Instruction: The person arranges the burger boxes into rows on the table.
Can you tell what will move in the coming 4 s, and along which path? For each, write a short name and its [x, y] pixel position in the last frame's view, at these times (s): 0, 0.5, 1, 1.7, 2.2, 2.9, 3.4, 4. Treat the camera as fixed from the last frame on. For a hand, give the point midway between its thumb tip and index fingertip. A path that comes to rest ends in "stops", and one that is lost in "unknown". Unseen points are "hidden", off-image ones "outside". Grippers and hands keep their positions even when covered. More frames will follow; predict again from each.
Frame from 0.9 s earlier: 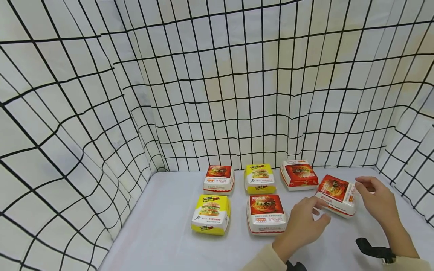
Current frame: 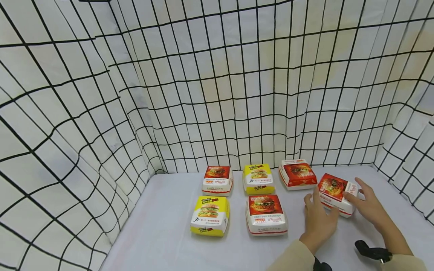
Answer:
red and white burger box: [336, 194] [337, 195] [337, 198] [337, 202] [336, 207] [333, 210] [330, 212] [327, 212]
left hand: [318, 195] [319, 196] [318, 197] [314, 196] [312, 198] [309, 200] [306, 200] [304, 200]
right hand: [341, 183] [338, 186] [338, 188] [338, 193] [339, 198] [334, 200] [331, 202] [328, 203]

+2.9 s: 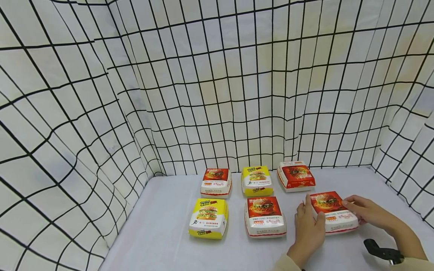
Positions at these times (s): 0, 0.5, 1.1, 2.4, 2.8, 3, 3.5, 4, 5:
left hand: [308, 201] [305, 202] [302, 202] [302, 203] [307, 204] [308, 203] [305, 190] [297, 170] [289, 162]
right hand: [333, 201] [330, 204] [326, 204] [327, 203] [330, 204] [331, 203] [333, 196] [325, 188] [303, 170]

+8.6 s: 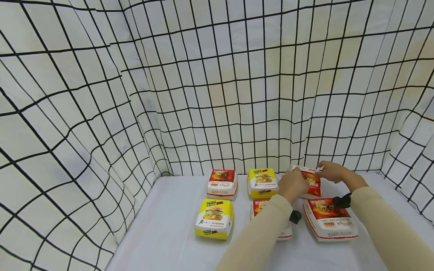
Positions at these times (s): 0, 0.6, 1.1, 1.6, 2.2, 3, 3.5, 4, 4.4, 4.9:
left hand: [294, 179] [295, 189] [295, 190] [295, 190] [292, 185] [292, 184] [296, 187] [296, 187] [297, 184] [296, 188]
right hand: [307, 172] [304, 175] [305, 178] [307, 179] [309, 181] [310, 178] [305, 173] [306, 176] [307, 177] [309, 180]

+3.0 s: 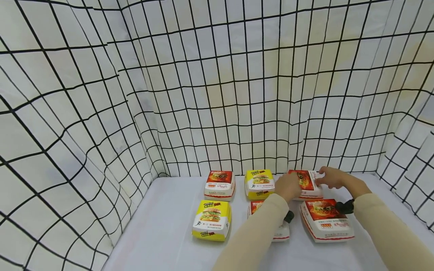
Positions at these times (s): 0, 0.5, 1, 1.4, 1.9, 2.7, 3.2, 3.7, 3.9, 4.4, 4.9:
left hand: [289, 185] [294, 188] [293, 188] [294, 185] [293, 189] [291, 185] [291, 183] [291, 184] [292, 183] [292, 187] [300, 185]

